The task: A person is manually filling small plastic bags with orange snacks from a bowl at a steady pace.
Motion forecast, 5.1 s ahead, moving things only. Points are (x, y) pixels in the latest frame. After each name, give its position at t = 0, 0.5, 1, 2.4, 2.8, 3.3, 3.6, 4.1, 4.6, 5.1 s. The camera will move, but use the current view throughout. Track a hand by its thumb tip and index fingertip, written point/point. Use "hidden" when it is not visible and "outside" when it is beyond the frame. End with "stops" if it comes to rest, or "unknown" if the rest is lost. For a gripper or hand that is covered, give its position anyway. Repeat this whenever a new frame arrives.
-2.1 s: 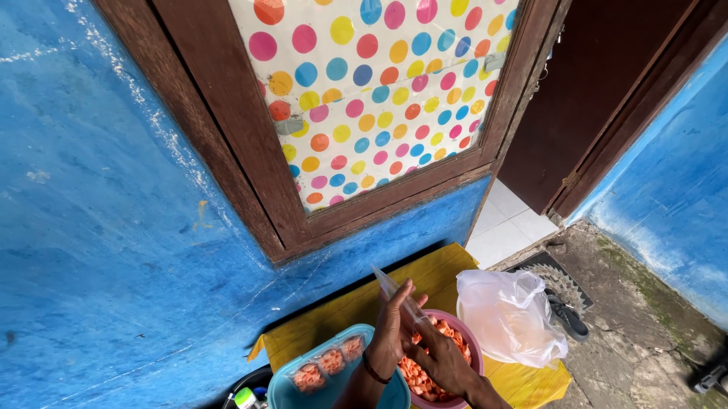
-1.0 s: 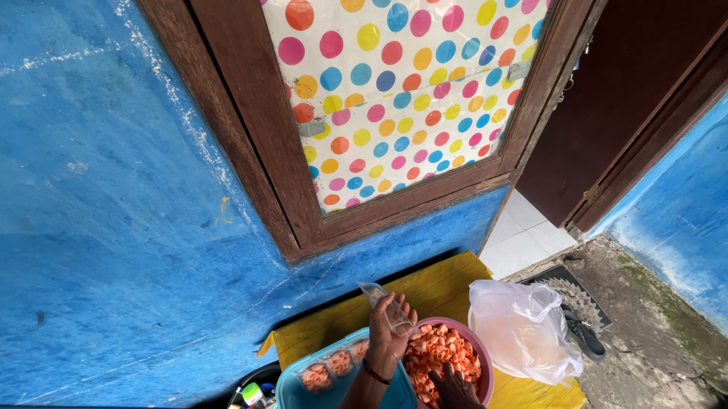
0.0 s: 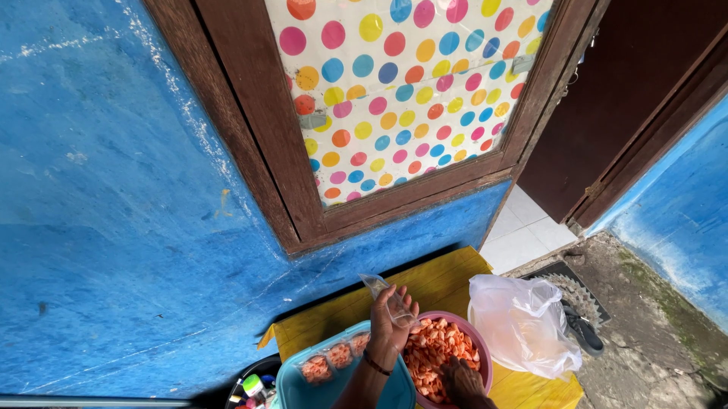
small clear plastic bag: (388, 299) (407, 268) (418, 275) (435, 285) (438, 285) (443, 287) (444, 289) (438, 294) (434, 306) (415, 294)
left hand: (394, 286)/(400, 288) (410, 255)/(408, 253) (416, 260)/(419, 251) (428, 270)/(437, 274) (421, 269)/(431, 272) (420, 271)/(428, 274) (421, 275)/(427, 276) (422, 278)/(423, 277) (414, 290)/(422, 283) (389, 286)/(393, 280)
right hand: (430, 405)/(438, 404) (442, 316)/(460, 330) (440, 315)/(436, 307) (457, 310)/(438, 320) (461, 310)/(447, 324) (471, 310)/(455, 323) (481, 311)/(460, 323) (485, 307)/(464, 327) (469, 309)/(461, 326) (459, 328)/(452, 321)

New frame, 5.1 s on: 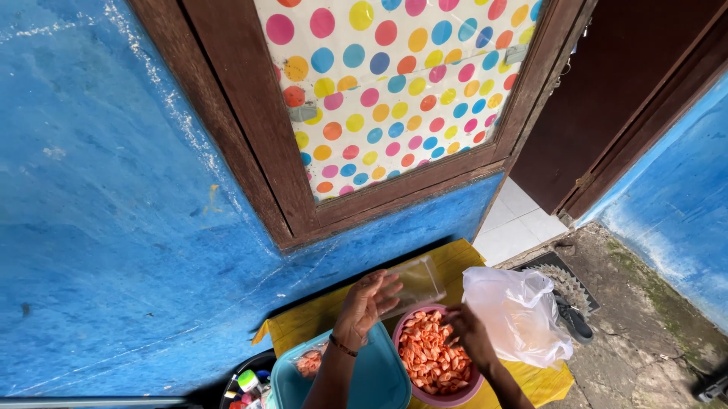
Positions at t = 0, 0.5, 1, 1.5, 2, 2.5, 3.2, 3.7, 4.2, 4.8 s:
small clear plastic bag: (409, 286) (400, 280) (416, 277) (429, 281) (438, 277) (448, 266) (462, 261) (449, 267) (448, 273) (432, 280)
orange snack piece: hidden hidden hidden (460, 271) (439, 283) (448, 277) hidden hidden (423, 280) (406, 288)
left hand: (383, 279)/(387, 273) (373, 280)/(379, 272) (387, 282)/(387, 263) (402, 284)/(402, 264) (409, 278)/(409, 258) (423, 273)/(419, 252) (435, 269)/(431, 250) (437, 279)/(427, 263) (433, 288)/(428, 274) (425, 292)/(424, 288)
right hand: (453, 319)/(445, 313) (429, 374)/(425, 347) (442, 331)/(440, 333) (466, 270)/(469, 266) (492, 263)/(479, 264) (455, 268)/(457, 270) (445, 277)/(451, 277) (433, 281)/(438, 277) (444, 282)/(446, 290) (454, 288)/(442, 303)

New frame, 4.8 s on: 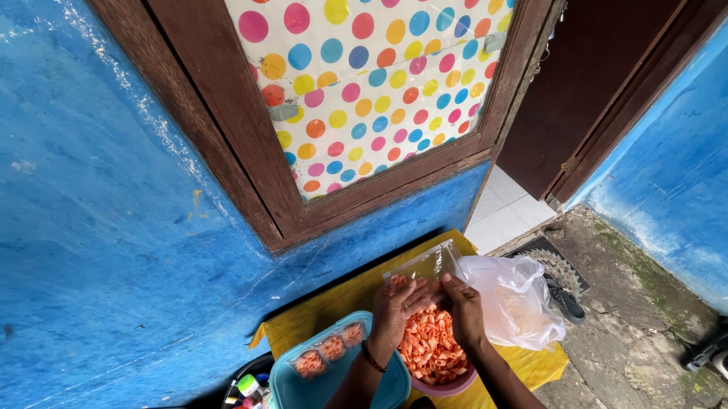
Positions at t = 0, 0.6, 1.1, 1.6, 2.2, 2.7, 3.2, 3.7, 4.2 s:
small clear plastic bag: (423, 272) (414, 281) (413, 282) (411, 281) (393, 273) (405, 273) (407, 267) stops
orange snack piece: (398, 281) (388, 280) (387, 279) (386, 278) (363, 274) (373, 277) (375, 267) stops
left hand: (417, 283)/(416, 280) (402, 282)/(400, 272) (396, 282)/(399, 274) (394, 281)/(393, 273) (372, 273)/(371, 270) (382, 274)/(382, 268) (383, 270)/(383, 265) (385, 270)/(384, 264) (388, 271)/(389, 262)
right hand: (445, 278)/(434, 294) (446, 283)/(448, 271) (443, 283)/(446, 264) (443, 283)/(447, 265) (436, 326)/(443, 332) (434, 358)/(429, 335) (444, 350)/(433, 336) (439, 350)/(423, 335) (460, 267)/(454, 262)

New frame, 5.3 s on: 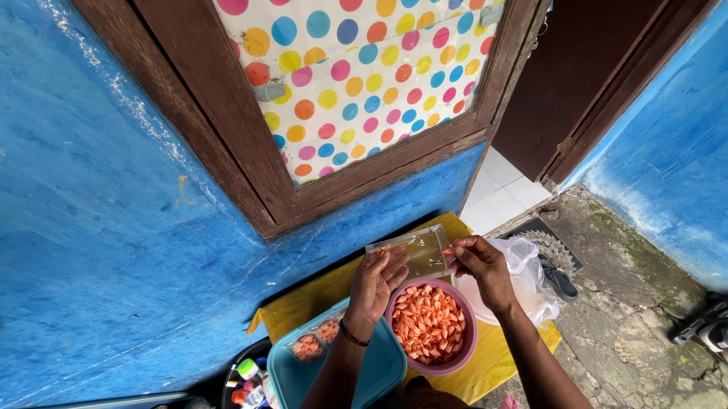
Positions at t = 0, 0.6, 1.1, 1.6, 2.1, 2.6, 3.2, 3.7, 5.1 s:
small clear plastic bag: (411, 256) (417, 257) (418, 254) (424, 246) (429, 248) (431, 247) (436, 245) (438, 244) (411, 254)
orange snack piece: (381, 251) (387, 251) (390, 251) (390, 249) (397, 250) (400, 249) (405, 249) (405, 247) hidden
orange snack piece: (447, 251) (449, 259) (435, 267) (434, 257) (431, 264) (422, 263) (419, 266) (416, 263) (388, 267)
left hand: (389, 253)/(389, 245) (399, 251)/(398, 244) (400, 251)/(399, 246) (398, 248)/(398, 240) (405, 248)/(404, 241) (409, 248)/(410, 240) (413, 247)/(416, 236) (412, 252)/(403, 236) (390, 248)/(394, 248)
right hand: (457, 248)/(453, 244) (447, 255)/(445, 262) (442, 260)/(441, 261) (451, 261)/(450, 243) (436, 250)/(437, 260) (429, 250)/(433, 252) (421, 254)/(423, 258) (421, 254)/(424, 258) (448, 251)/(445, 257)

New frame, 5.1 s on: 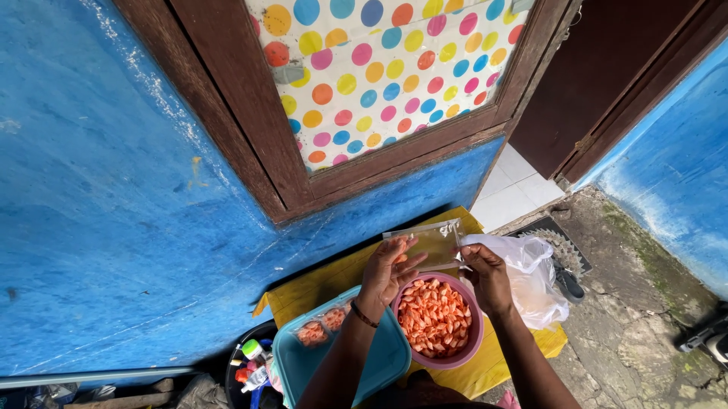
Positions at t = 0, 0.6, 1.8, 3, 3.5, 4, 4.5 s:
small clear plastic bag: (424, 247) (417, 244) (415, 242) (422, 244) (428, 250) (436, 251) (443, 236)
orange snack piece: (400, 258) (393, 257) (387, 255) (395, 257) (401, 259) (410, 260) (422, 255)
orange snack piece: hidden hidden hidden (463, 238) (448, 260) (443, 262) hidden
left hand: (403, 239)/(407, 239) (394, 239)/(400, 238) (390, 239)/(394, 235) (397, 239)/(401, 236) (405, 240)/(410, 237) (414, 240)/(419, 236) (417, 237)/(419, 230)
right hand: (463, 246)/(460, 252) (426, 352)/(425, 318) (445, 290)/(444, 296) (470, 235)/(470, 234) (462, 240)/(454, 256) (463, 248)/(450, 250) (446, 238)/(440, 247)

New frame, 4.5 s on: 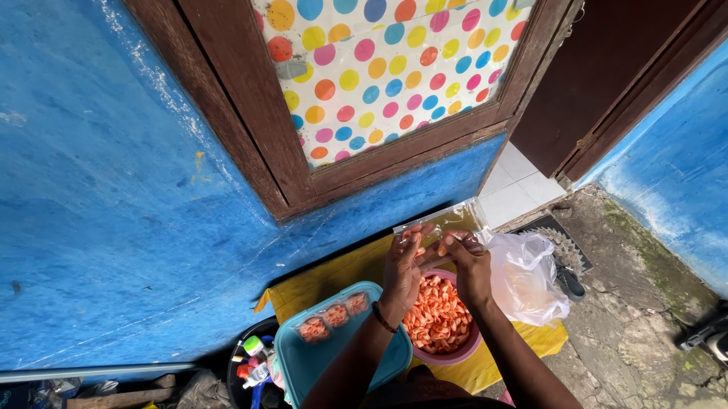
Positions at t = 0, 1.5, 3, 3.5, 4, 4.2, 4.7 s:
small clear plastic bag: (441, 233) (444, 228) (453, 224) (453, 223) (456, 224) (458, 223) (440, 238)
orange snack piece: hidden (411, 238) (421, 233) (422, 231) (428, 230) (427, 231) (405, 244)
orange snack piece: (420, 251) (420, 242) (430, 235) (429, 233) (437, 233) (435, 233) (413, 246)
left hand: (415, 233)/(418, 227) (431, 242)/(427, 240) (436, 243)/(431, 244) (434, 241)/(431, 241) (444, 243)/(434, 241) (443, 246)/(433, 238) (427, 259)/(419, 242)
right hand: (444, 234)/(438, 243) (441, 236)/(446, 230) (448, 233)/(452, 238) (444, 237)/(449, 235) (444, 239)/(450, 236) (445, 240)/(449, 237) (466, 240)/(481, 223)

